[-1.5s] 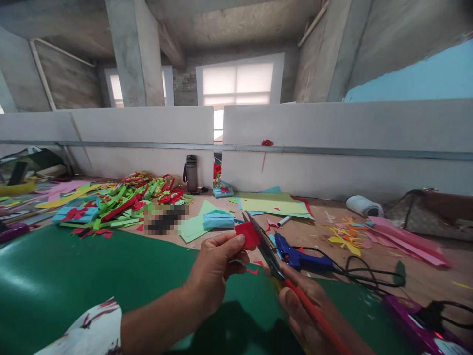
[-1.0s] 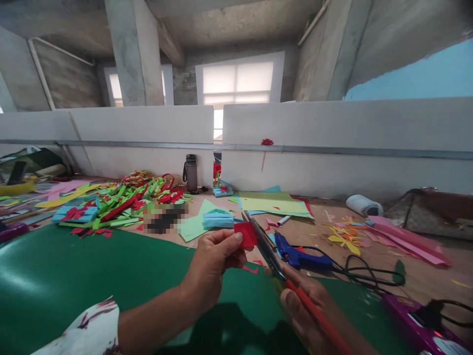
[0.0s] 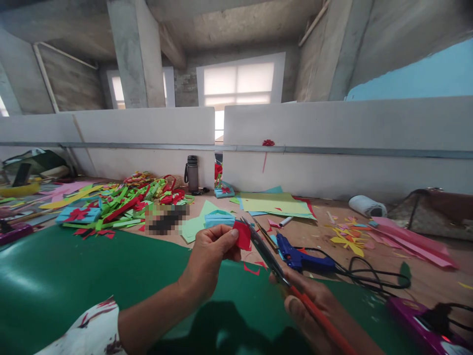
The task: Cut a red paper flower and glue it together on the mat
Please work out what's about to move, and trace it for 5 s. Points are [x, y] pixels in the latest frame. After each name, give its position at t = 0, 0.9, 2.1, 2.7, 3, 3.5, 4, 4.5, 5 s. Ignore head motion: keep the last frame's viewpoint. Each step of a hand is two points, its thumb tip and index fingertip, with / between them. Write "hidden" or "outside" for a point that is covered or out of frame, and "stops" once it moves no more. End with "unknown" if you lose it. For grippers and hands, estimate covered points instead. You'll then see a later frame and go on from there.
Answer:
red folded paper: [242, 235] [240, 236] [243, 237] [247, 247] [258, 255] [246, 240] [241, 231] stops
large scissors with red and yellow handles: [286, 285] [287, 288] [285, 266] [275, 256] [287, 256] [285, 264] [284, 281] stops
left hand: [241, 229]/[240, 243] [239, 227]/[237, 242] [240, 231]/[238, 241] [250, 249]/[243, 253] [255, 252]/[256, 267] [249, 245]/[241, 253] [244, 234]/[240, 241] [242, 234]/[236, 242] [241, 234]/[236, 241]
right hand: [283, 292]/[269, 293] [283, 298]/[265, 293] [271, 274]/[269, 265] [258, 258]/[259, 245] [265, 262]/[270, 243] [279, 263]/[267, 255] [284, 289]/[260, 279] [282, 288]/[259, 276] [277, 285]/[262, 280]

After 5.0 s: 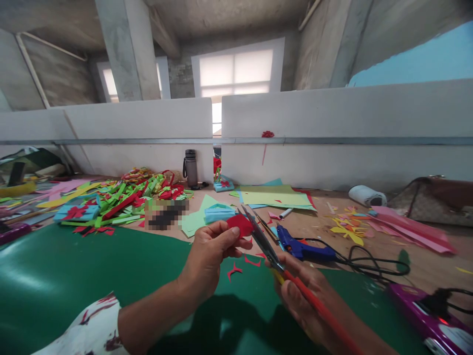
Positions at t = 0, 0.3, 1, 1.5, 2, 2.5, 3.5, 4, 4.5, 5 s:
red folded paper: [240, 226] [240, 225] [241, 227] [241, 228] [240, 228] [239, 228] [236, 232] [239, 237] stops
large scissors with red and yellow handles: [284, 272] [284, 272] [285, 274] [287, 276] [288, 278] [289, 279] [286, 281] stops
left hand: [242, 227]/[236, 235] [242, 227]/[238, 234] [243, 230]/[237, 236] [243, 231]/[238, 238] [242, 230]/[242, 236] [240, 226]/[239, 234] [238, 224]/[240, 236] [240, 231]/[241, 244] [241, 227]/[240, 241] [240, 226]/[238, 240]
right hand: [279, 277]/[264, 272] [279, 277]/[261, 270] [283, 280]/[264, 272] [286, 283]/[269, 280] [289, 284]/[273, 285] [288, 285]/[274, 287] [284, 296]/[265, 283] [285, 292]/[264, 282] [288, 290]/[271, 292] [288, 293]/[276, 298]

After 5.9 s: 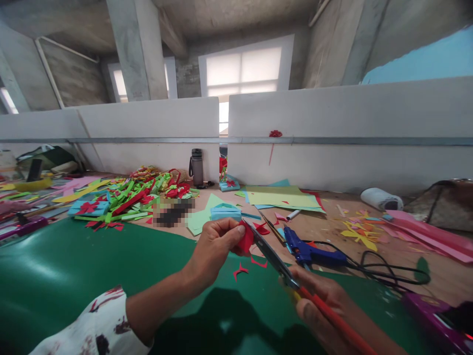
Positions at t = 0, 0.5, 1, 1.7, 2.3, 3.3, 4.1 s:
red folded paper: [246, 239] [246, 239] [261, 237] [265, 234] [271, 243] [274, 262] [273, 260]
large scissors with red and yellow handles: [296, 287] [296, 287] [282, 249] [279, 240] [270, 272] [275, 263] [275, 263]
left hand: [248, 227]/[247, 240] [248, 227]/[247, 240] [262, 230]/[262, 240] [264, 226]/[265, 236] [270, 236]/[270, 250] [277, 254]/[278, 266] [274, 253]/[277, 264]
right hand: [292, 302]/[281, 298] [289, 297]/[282, 300] [273, 258]/[269, 242] [273, 245]/[274, 232] [266, 266]/[264, 257] [278, 259]/[271, 257] [281, 269]/[269, 259]

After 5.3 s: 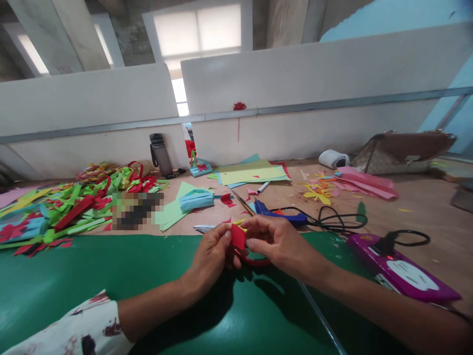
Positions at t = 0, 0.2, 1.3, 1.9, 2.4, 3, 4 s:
left hand: [240, 229]/[242, 241] [240, 230]/[243, 242] [239, 228]/[252, 246] [242, 234]/[249, 240] [246, 240]/[252, 240] [248, 243]/[252, 241] [246, 239]/[250, 240]
right hand: [247, 244]/[234, 236] [247, 244]/[234, 236] [253, 229]/[241, 230] [250, 232]/[242, 234] [247, 232]/[238, 227] [245, 234]/[234, 233] [245, 237]/[235, 238]

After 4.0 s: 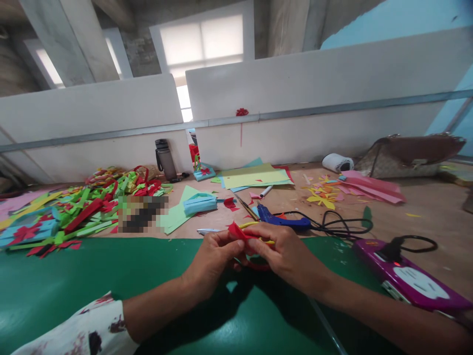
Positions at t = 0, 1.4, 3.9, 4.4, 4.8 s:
red folded paper: [239, 235] [255, 254] [193, 196] [202, 205] [205, 207]
large scissors with red and yellow handles: [242, 246] [242, 246] [271, 239] [260, 246] [261, 245]
left hand: [248, 243]/[253, 244] [264, 254]/[263, 251] [191, 192]/[196, 191] [202, 201]/[203, 199] [203, 203]/[206, 201]
right hand: [248, 241]/[238, 241] [253, 231]/[261, 250] [273, 265]/[259, 228] [263, 261]/[251, 250] [257, 266]/[252, 250]

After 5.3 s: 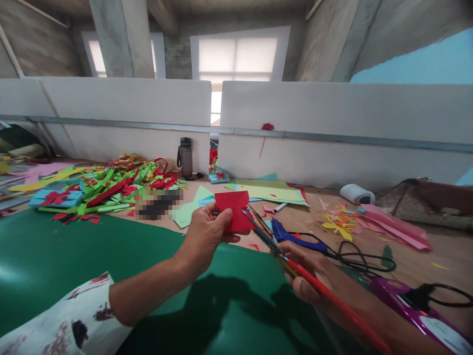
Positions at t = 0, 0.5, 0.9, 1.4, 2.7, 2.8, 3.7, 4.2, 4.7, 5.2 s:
red folded paper: [234, 212] [234, 213] [234, 213] [234, 212] [234, 213] [234, 212] [232, 211] [233, 212] [231, 215] [222, 206]
left hand: [236, 209]/[237, 207] [235, 209]/[237, 207] [235, 207]/[236, 209] [236, 207]/[237, 208] [235, 208]/[236, 207] [235, 208]/[237, 208] [233, 207]/[235, 206] [234, 207]/[236, 207] [237, 213]/[236, 216] [227, 203]/[226, 205]
right hand: [281, 278]/[281, 271] [280, 280]/[281, 271] [282, 279]/[278, 271] [280, 281]/[278, 269] [281, 289]/[274, 267] [282, 289]/[278, 270] [283, 283]/[287, 275] [293, 289]/[289, 276] [285, 283]/[279, 271] [300, 269]/[274, 253]

